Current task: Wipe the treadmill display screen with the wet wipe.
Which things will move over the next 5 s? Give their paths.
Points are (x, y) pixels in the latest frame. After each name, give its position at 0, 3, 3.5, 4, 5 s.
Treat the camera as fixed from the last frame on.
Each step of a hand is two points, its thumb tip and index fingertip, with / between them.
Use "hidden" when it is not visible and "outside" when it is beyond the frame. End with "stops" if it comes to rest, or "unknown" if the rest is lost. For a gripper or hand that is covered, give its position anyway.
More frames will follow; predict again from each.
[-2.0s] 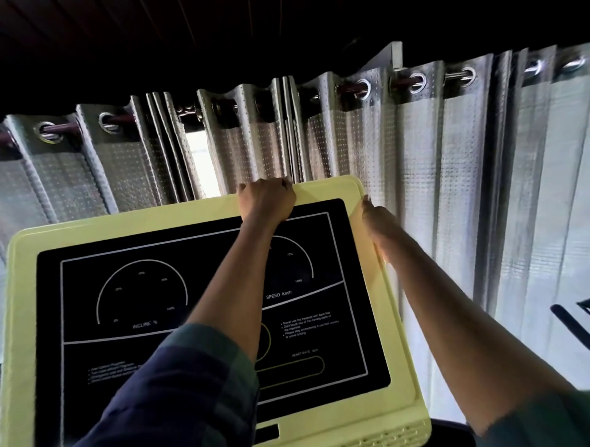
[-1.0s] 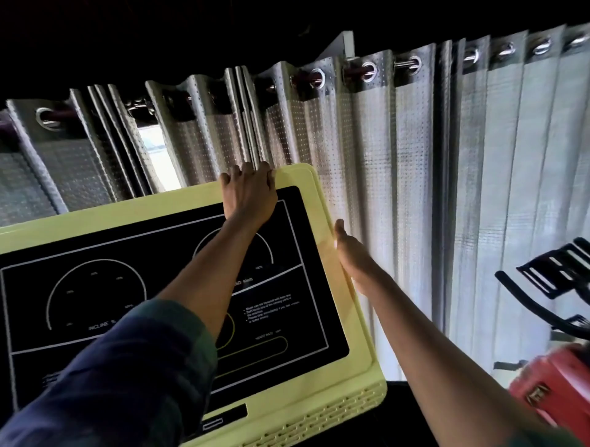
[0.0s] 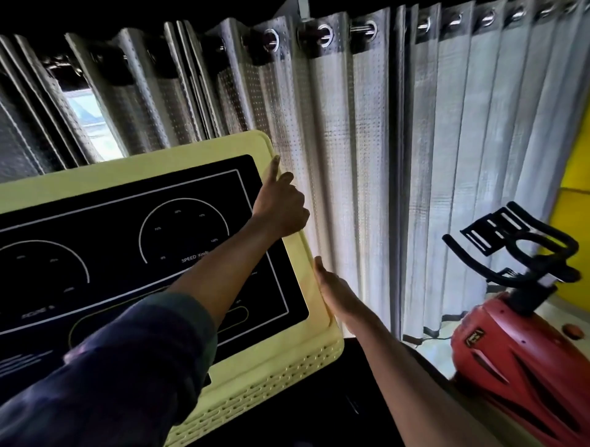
white wet wipe: hidden (308, 372) (261, 401) (208, 434) outside
left hand: (305, 207)/(284, 211) (221, 297)/(230, 284) unknown
right hand: (315, 258)/(313, 264) (320, 352)/(315, 338) unknown

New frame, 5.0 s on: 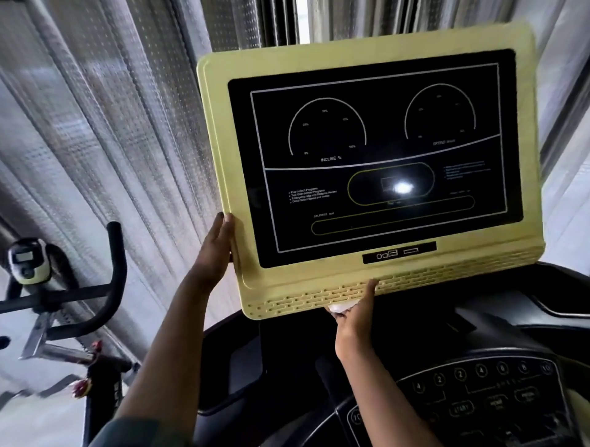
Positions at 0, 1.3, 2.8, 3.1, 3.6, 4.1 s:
white wet wipe: (342, 307) (262, 324) (310, 292) (353, 279) (412, 259) (444, 253)
left hand: (229, 211)/(244, 214) (228, 213)/(242, 217) (224, 220)/(239, 232) (222, 224)/(231, 224) (223, 239)/(236, 244) (222, 239)/(237, 247)
right hand: (374, 278)/(362, 284) (292, 294)/(270, 293) (301, 317)/(317, 276) (341, 298)/(366, 269) (399, 273)/(429, 256) (430, 265)/(457, 251)

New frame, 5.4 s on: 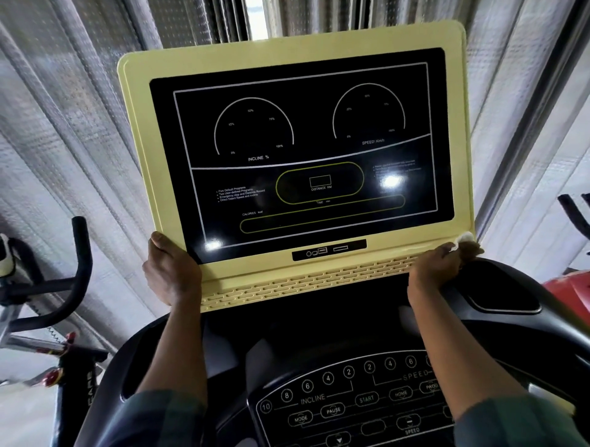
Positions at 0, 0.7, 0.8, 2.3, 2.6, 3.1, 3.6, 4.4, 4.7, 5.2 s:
white wet wipe: (464, 241) (410, 256) (423, 253) (209, 307) (184, 315) (192, 313) (187, 291) (237, 360) (232, 357) (222, 352)
left hand: (149, 236)/(169, 245) (149, 236)/(170, 243) (151, 236)/(170, 243) (160, 238)/(174, 247) (162, 238)/(171, 252) (156, 238)/(168, 250) (156, 238)/(170, 250) (239, 281)/(245, 280) (222, 344)/(225, 335) (220, 347)/(210, 333)
right hand: (450, 246)/(448, 247) (397, 261)/(409, 260) (409, 258)/(414, 260) (196, 326)/(220, 298) (176, 337)/(193, 302) (187, 333)/(202, 300) (182, 311)/(193, 278) (252, 294)/(249, 288) (231, 350)/(230, 339) (235, 350)/(231, 340)

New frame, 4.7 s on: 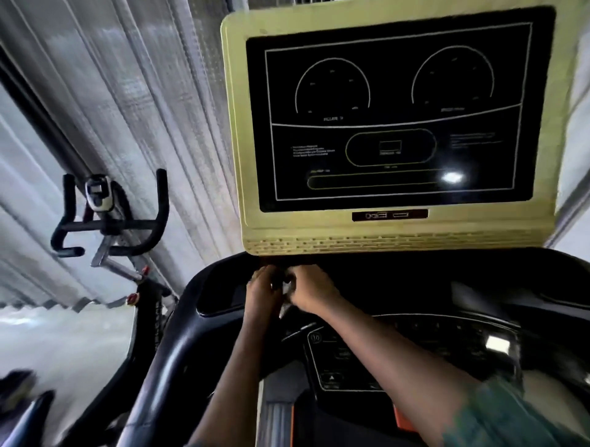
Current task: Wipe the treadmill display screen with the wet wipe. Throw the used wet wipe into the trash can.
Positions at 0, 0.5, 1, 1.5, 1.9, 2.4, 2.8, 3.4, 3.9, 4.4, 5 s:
white wet wipe: (287, 297) (277, 293) (340, 265) (561, 322) outside hidden hidden hidden hidden hidden hidden
left hand: (279, 285)/(282, 278) (276, 288)/(268, 275) (331, 258)/(335, 242) (540, 297)/(557, 286) outside unknown
right hand: (287, 290)/(286, 281) (288, 293)/(286, 284) (338, 254)/(346, 249) (582, 321)/outside outside unknown

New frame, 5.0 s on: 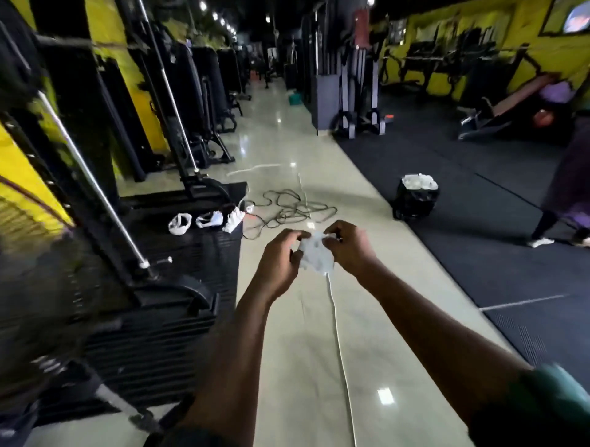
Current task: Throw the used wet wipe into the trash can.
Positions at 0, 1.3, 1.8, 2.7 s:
white wet wipe: (316, 253) (363, 132) (381, 123) (414, 168)
left hand: (298, 253)/(307, 235) (356, 131)/(360, 126) (375, 122)/(380, 119) (410, 168)/(412, 170)
right hand: (329, 241)/(327, 241) (368, 131)/(368, 130) (385, 123)/(387, 120) (418, 168)/(418, 168)

